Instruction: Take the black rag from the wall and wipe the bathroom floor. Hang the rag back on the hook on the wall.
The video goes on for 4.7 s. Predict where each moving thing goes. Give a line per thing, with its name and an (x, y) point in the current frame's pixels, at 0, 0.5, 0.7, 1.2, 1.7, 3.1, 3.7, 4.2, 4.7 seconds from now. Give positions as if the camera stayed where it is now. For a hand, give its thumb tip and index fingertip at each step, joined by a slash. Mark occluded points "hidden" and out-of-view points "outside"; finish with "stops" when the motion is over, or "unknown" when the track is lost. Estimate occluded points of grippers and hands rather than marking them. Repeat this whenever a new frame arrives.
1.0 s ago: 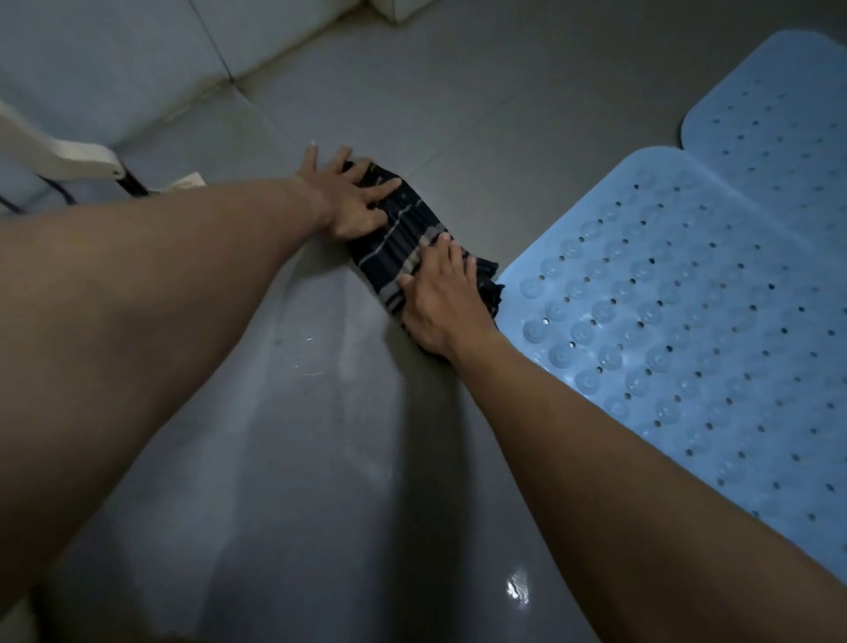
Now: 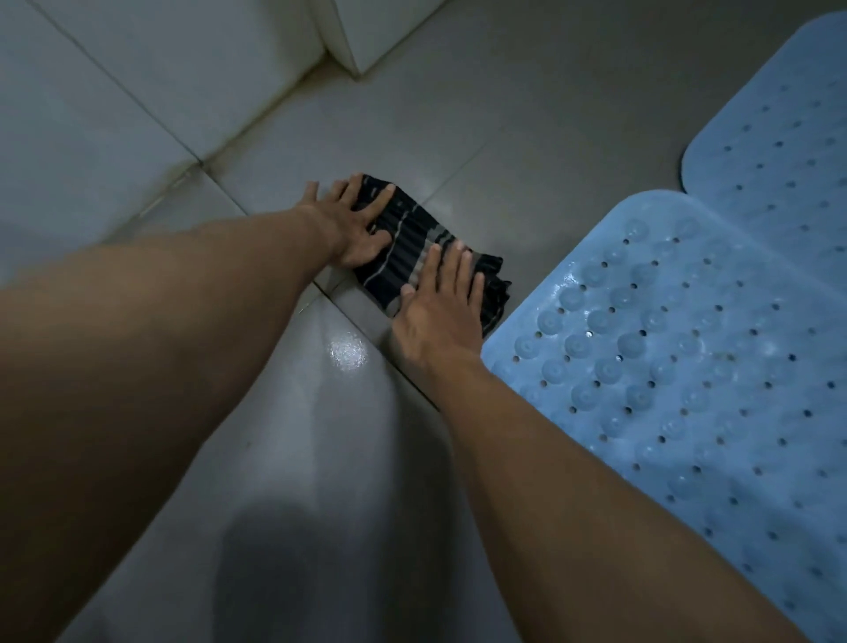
black striped rag: (421, 252) (469, 207) (492, 191) (550, 135) (597, 87) outside hidden hidden hidden
left hand: (392, 226)/(387, 180) (441, 192)/(441, 145) (465, 172)/(466, 127) (527, 114)/(529, 73) (569, 76)/(572, 31) outside unknown
right hand: (416, 284)/(444, 242) (481, 227)/(515, 190) (501, 209)/(540, 174) (565, 143)/(602, 113) (620, 84)/(659, 53) outside unknown

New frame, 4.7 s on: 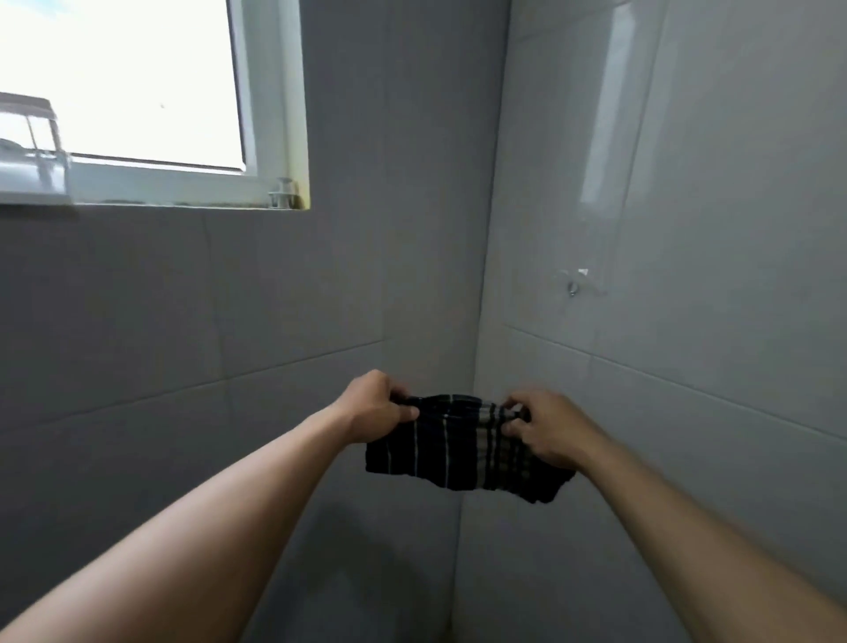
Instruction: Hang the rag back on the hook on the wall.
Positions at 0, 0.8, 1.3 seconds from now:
black striped rag: (463, 445) (557, 326) (553, 313)
left hand: (415, 410)/(408, 416) (520, 290)/(524, 286) (522, 285)/(545, 288)
right hand: (503, 422)/(499, 416) (592, 310)/(590, 295) (594, 300)/(575, 304)

